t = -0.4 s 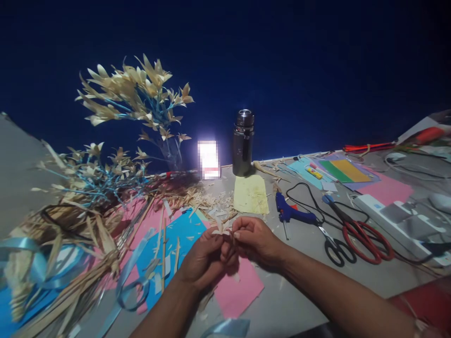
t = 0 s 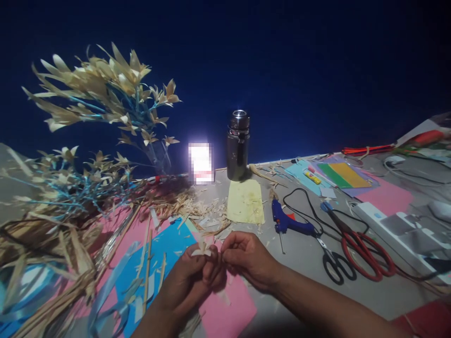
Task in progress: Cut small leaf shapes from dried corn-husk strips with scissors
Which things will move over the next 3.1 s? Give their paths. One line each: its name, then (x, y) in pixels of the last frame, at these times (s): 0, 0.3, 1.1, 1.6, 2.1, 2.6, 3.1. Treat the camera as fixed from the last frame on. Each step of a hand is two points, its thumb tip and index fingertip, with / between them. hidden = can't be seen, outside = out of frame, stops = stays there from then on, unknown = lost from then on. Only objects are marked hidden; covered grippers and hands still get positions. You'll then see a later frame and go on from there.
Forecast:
small corn-husk flower: (202, 250) (208, 252) (209, 250) (210, 249) (228, 250) (227, 249) (209, 253)
left hand: (208, 255)/(211, 270) (212, 258)/(214, 276) (212, 259)/(211, 279) (216, 253)/(213, 263) (227, 255)/(225, 261) (225, 254)/(224, 252) (217, 261)/(214, 262)
right hand: (221, 258)/(224, 254) (221, 260)/(225, 257) (225, 249)/(225, 253) (225, 260)/(227, 262) (234, 247)/(237, 255) (231, 249)/(238, 254) (230, 250)/(236, 257)

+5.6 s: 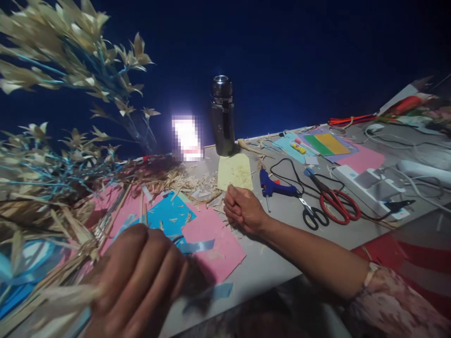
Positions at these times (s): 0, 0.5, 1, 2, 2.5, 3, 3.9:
small corn-husk flower: hidden (253, 308) (232, 274) (204, 228) (198, 232) (186, 239) (199, 230)
right hand: (229, 186)/(231, 206) (206, 275)/(197, 275) (226, 190)/(241, 210) (210, 230)/(210, 234) (210, 231)/(208, 232) (209, 235)/(207, 240) (204, 243)/(210, 241)

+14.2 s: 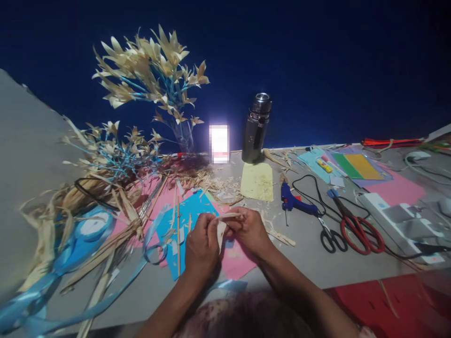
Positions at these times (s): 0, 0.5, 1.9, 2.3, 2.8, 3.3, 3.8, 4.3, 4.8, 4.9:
long corn-husk strip: (222, 230) (218, 234) (222, 241) (222, 241) (209, 237) (219, 258) (214, 269) (214, 271) (216, 272) (217, 274)
left hand: (213, 220)/(217, 225) (210, 219)/(212, 223) (215, 209)/(212, 212) (213, 209)/(216, 208) (186, 198)/(186, 196) (207, 221)/(208, 223) (217, 225)/(217, 235) (230, 229)/(225, 241) (232, 238)/(227, 247) (236, 241)/(231, 252)
right hand: (223, 219)/(223, 220) (219, 223)/(222, 232) (217, 220)/(219, 226) (215, 228)/(218, 233) (211, 237)/(215, 242) (209, 235)/(216, 244) (220, 218)/(218, 224) (226, 215)/(226, 222) (231, 210)/(227, 217) (231, 211)/(226, 218)

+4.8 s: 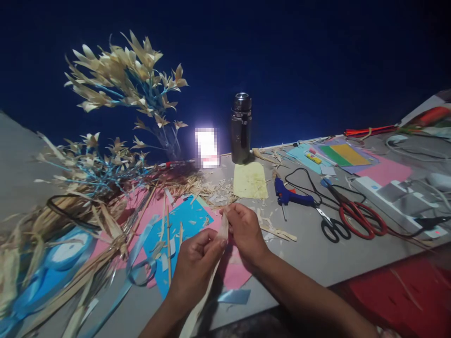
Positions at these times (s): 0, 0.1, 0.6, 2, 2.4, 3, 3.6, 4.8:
long corn-husk strip: (210, 280) (211, 282) (229, 280) outside outside (168, 301) (196, 289) (191, 296)
thin wooden stick: (168, 249) (168, 249) (168, 249) hidden hidden (176, 233) (184, 229) (181, 235)
left hand: (226, 238)/(222, 249) (230, 241)/(226, 255) (234, 230)/(230, 237) (136, 295)/(121, 304) (145, 266)/(135, 277) (193, 236)/(186, 251) (213, 233)/(216, 241) (206, 240)/(202, 249)

